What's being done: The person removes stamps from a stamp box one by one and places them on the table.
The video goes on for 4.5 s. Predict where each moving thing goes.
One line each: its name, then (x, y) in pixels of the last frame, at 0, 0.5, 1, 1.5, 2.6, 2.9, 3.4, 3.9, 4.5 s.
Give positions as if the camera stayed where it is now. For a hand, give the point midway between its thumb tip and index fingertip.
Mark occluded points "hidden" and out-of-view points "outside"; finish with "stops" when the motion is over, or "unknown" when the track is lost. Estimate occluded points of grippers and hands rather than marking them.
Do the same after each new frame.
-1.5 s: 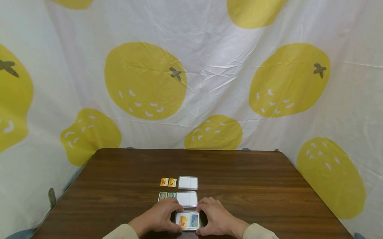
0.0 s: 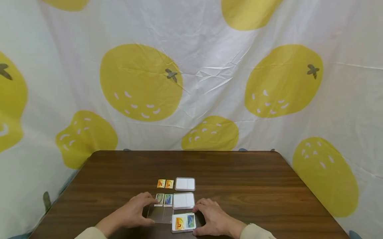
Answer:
clear plastic box lid: (160, 214) (141, 211) (135, 213) stops
left hand: (162, 207) (144, 206) (136, 209) (140, 205) (170, 205) (175, 207) (179, 209) stops

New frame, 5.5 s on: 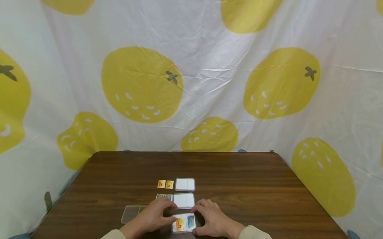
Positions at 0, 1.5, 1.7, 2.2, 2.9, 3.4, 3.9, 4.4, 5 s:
orange and yellow stamp: (180, 224) (180, 223) (180, 223) (179, 221) (178, 218) (178, 217) (178, 216) stops

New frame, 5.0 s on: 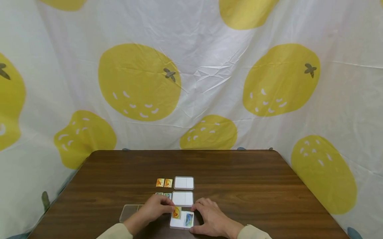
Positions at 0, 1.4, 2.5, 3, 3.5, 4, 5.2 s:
orange and yellow stamp: (177, 212) (156, 217) stops
left hand: (178, 204) (158, 207) (166, 203) (180, 203) (188, 206) stops

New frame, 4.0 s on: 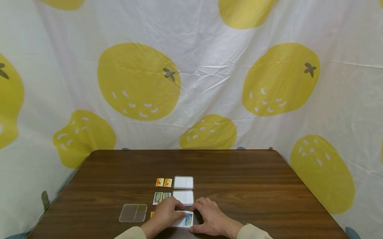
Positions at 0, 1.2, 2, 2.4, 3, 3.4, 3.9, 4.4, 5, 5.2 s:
blue and green stamp: (188, 219) (187, 219) (188, 217) (183, 211) (166, 210) (164, 213) (165, 216) stops
left hand: (188, 207) (187, 208) (188, 206) (182, 203) (168, 201) (165, 203) (165, 205) (165, 204) (152, 197) (146, 199)

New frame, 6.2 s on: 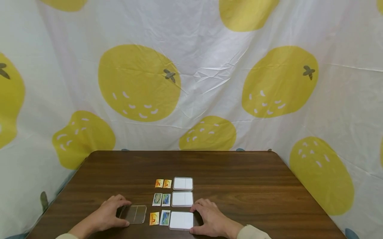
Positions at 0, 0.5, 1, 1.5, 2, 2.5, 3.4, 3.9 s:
clear plastic box lid: (133, 214) (139, 207) (161, 202) (177, 208) (181, 215) (181, 219) stops
left hand: (137, 209) (143, 203) (163, 200) (177, 204) (179, 209) (180, 214) stops
right hand: (192, 215) (192, 212) (188, 203) (186, 204) (190, 209) (190, 214) stops

